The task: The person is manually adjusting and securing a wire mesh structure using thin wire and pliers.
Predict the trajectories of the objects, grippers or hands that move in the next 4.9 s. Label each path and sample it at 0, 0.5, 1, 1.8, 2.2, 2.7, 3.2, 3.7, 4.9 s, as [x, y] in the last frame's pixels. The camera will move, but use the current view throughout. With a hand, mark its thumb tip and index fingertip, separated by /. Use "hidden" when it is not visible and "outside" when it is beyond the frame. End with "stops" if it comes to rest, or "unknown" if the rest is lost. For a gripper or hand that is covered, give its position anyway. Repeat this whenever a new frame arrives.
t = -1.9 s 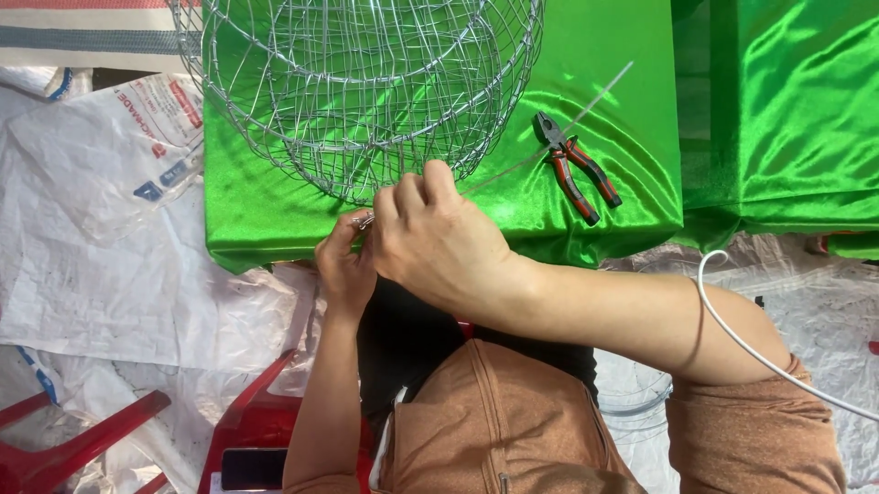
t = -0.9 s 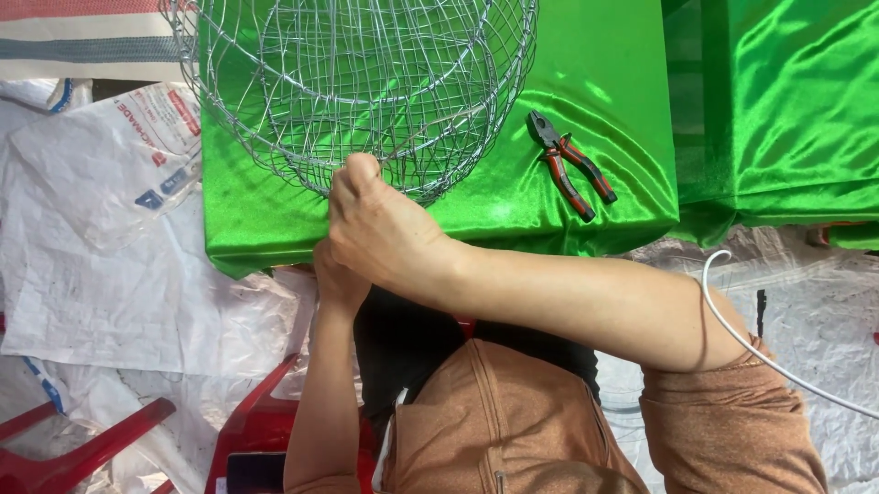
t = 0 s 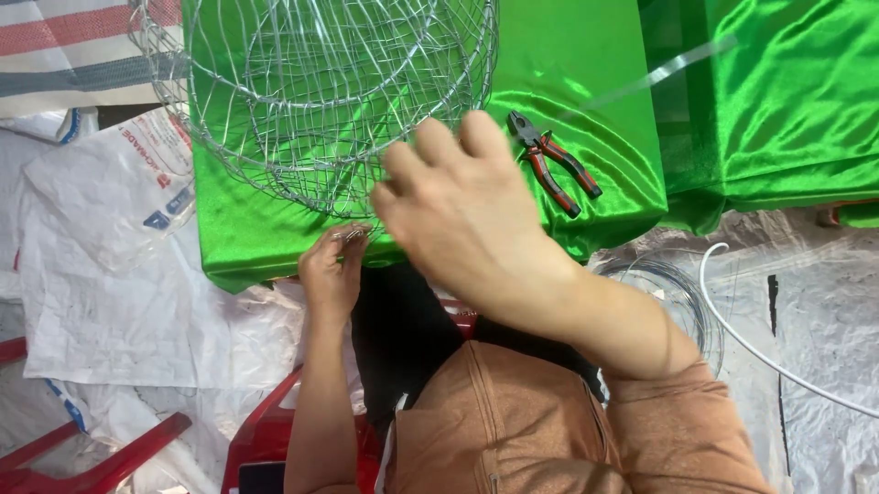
round wire mesh basket: [323, 91] [316, 95] [310, 93] [309, 90] [309, 93] [309, 88] [307, 87] [313, 90] [331, 115]
thin length of metal wire: [570, 113] [522, 165] [465, 215] [453, 208] [525, 199] [490, 218] [525, 197] [539, 109] [518, 118]
left hand: [363, 234]/[367, 227] [361, 235]/[359, 229] [363, 238]/[353, 230] [357, 237]/[346, 230] [365, 246]/[355, 236] [373, 237]/[377, 210] [370, 238]/[382, 216] [378, 251]/[371, 222] [331, 214]/[325, 209]
right hand: [403, 191]/[418, 209] [441, 202]/[454, 207] [436, 212]/[442, 218] [426, 206]/[441, 211] [501, 200]/[497, 199] [479, 215]/[474, 210] [518, 180]/[507, 157] [520, 115]/[552, 92] [431, 226]/[427, 207]

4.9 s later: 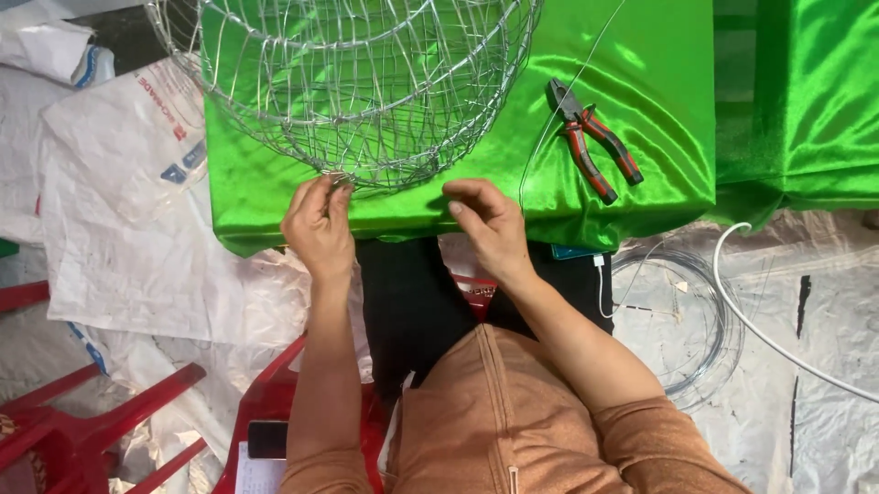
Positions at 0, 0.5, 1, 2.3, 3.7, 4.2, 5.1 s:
round wire mesh basket: [350, 75] [363, 63] [357, 61] [382, 76] [392, 80] stops
thin length of metal wire: [560, 103] [560, 103] [534, 125] [490, 292] [436, 349] [404, 360] [429, 297]
left hand: [345, 186]/[339, 180] [367, 153]/[366, 156] [368, 148]/[364, 157] [390, 177]/[385, 176] [406, 198]/[403, 187] stops
right hand: [451, 207]/[448, 185] [493, 178]/[487, 166] [533, 166]/[537, 170] [428, 187]/[422, 195] [421, 216]/[414, 219] [410, 226]/[409, 226] [411, 202]/[407, 204]

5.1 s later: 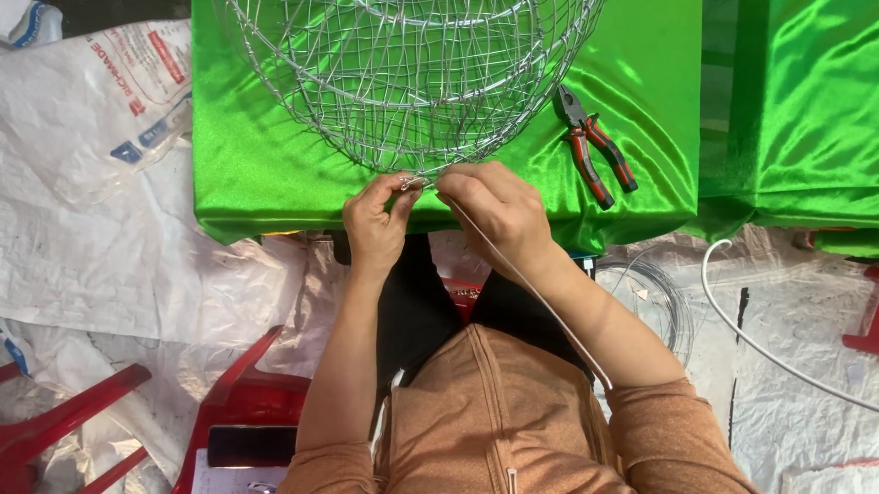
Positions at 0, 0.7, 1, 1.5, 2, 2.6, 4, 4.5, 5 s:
round wire mesh basket: [412, 69] [396, 60] [394, 56] [389, 56] [392, 50] [382, 38] [405, 19] [397, 27] [386, 46]
thin length of metal wire: [519, 272] [481, 210] [477, 207] [459, 193] [432, 181] [426, 202] [360, 199] [407, 191] [443, 181]
left hand: [417, 187]/[416, 181] [419, 187]/[420, 179] [418, 188]/[421, 180] [416, 187]/[420, 180] [418, 188]/[421, 183] [419, 190]/[419, 180] [436, 183]/[434, 190] [435, 184]/[433, 196] [429, 186]/[419, 199]
right hand: [443, 187]/[436, 190] [438, 176]/[433, 179] [439, 177]/[433, 181] [437, 176]/[434, 177] [431, 174]/[426, 170] [442, 213]/[437, 204] [419, 209]/[413, 211] [443, 218]/[441, 217] [450, 168]/[453, 173]

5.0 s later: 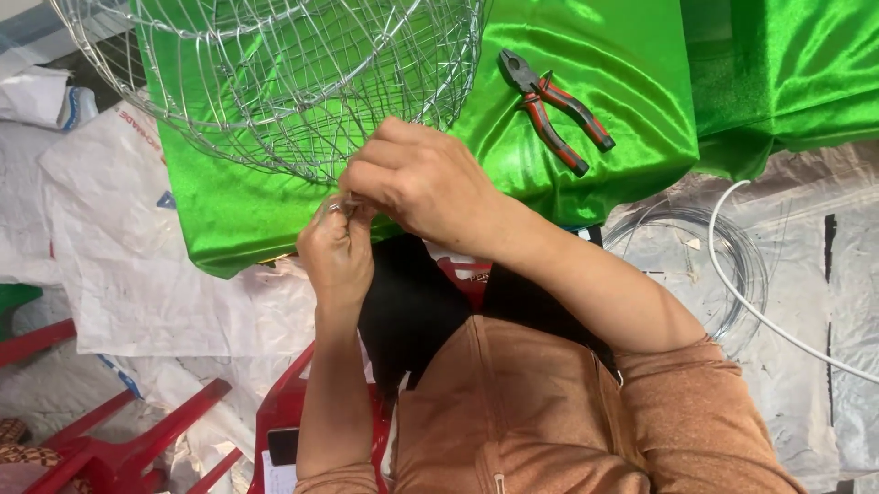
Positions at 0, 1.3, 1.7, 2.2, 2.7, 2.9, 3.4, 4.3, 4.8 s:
round wire mesh basket: [282, 71] [282, 78] [287, 77] [282, 76] [281, 81] [283, 89] [290, 96] [293, 87] [296, 85]
thin length of metal wire: [343, 202] [346, 202] [344, 204] [315, 217] [326, 184] [307, 189] [289, 175] [218, 126] [183, 189]
left hand: [366, 197]/[364, 211] [361, 197]/[361, 206] [363, 195]/[362, 200] [357, 194]/[364, 198] [359, 195]/[361, 200] [356, 194]/[352, 199] [354, 191]/[352, 206] [364, 200]/[360, 201] [352, 235]/[361, 253]
right hand: [343, 189]/[358, 189] [343, 187]/[364, 189] [342, 185]/[364, 185] [336, 192]/[352, 192] [335, 192]/[348, 190] [343, 186]/[360, 184] [347, 179]/[352, 183] [297, 133]/[236, 130] [247, 195]/[181, 199]

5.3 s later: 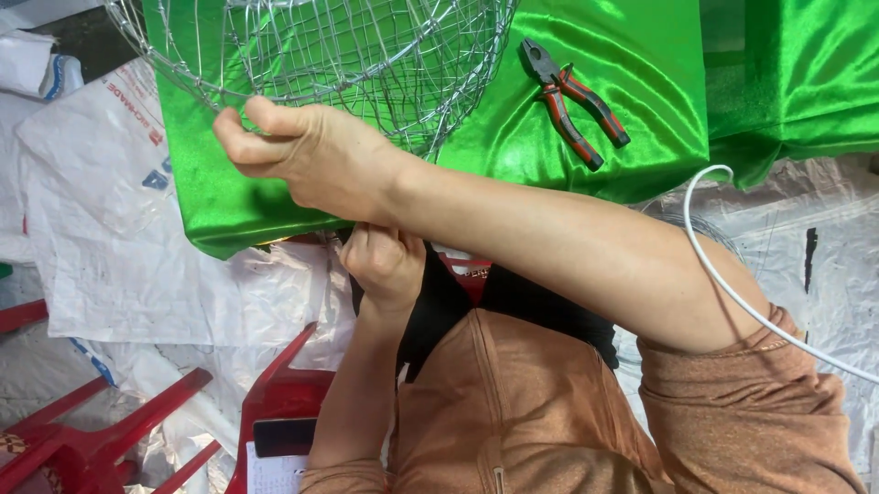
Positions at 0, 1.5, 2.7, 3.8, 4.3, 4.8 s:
round wire mesh basket: [319, 62] [316, 54] [310, 36] [292, 31] [298, 23] [289, 12]
thin length of metal wire: [236, 148] [343, 179] [383, 202] [342, 171] [357, 172] [347, 189]
left hand: [384, 213]/[390, 239] [380, 200]/[378, 206] [365, 188]/[351, 190] [334, 149]/[322, 154] [335, 144]/[322, 149] [327, 137]/[307, 135]
right hand: [324, 174]/[326, 154] [395, 185]/[345, 180] [446, 180]/[431, 167] [337, 179]/[320, 177] [379, 190]/[362, 164] [380, 181]/[358, 178]

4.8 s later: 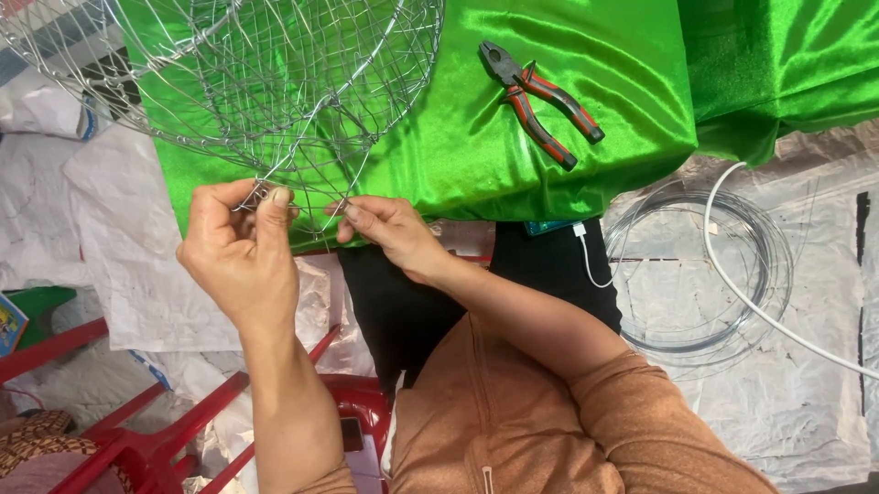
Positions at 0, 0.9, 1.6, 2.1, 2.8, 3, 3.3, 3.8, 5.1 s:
round wire mesh basket: [227, 69] [235, 57] [236, 53] [231, 44] [235, 41] [233, 42] stops
thin length of metal wire: [316, 220] [341, 213] [346, 215] [347, 213] [335, 211] [334, 211] [343, 212] [346, 212] [365, 222]
left hand: [273, 183]/[255, 184] [320, 189]/[308, 184] [320, 210]/[314, 181] [325, 208]/[316, 182] [314, 206]/[306, 188] [308, 204]/[301, 188] [334, 218]/[281, 175] [335, 204]/[323, 192] [328, 204]/[331, 201]
right hand: [347, 209]/[328, 206] [352, 205]/[343, 224] [362, 214]/[348, 232] [365, 216]/[353, 224] [365, 214]/[355, 212] [365, 212]/[353, 214] [362, 216]/[352, 221] [359, 218]/[350, 226] [384, 241]/[367, 237]

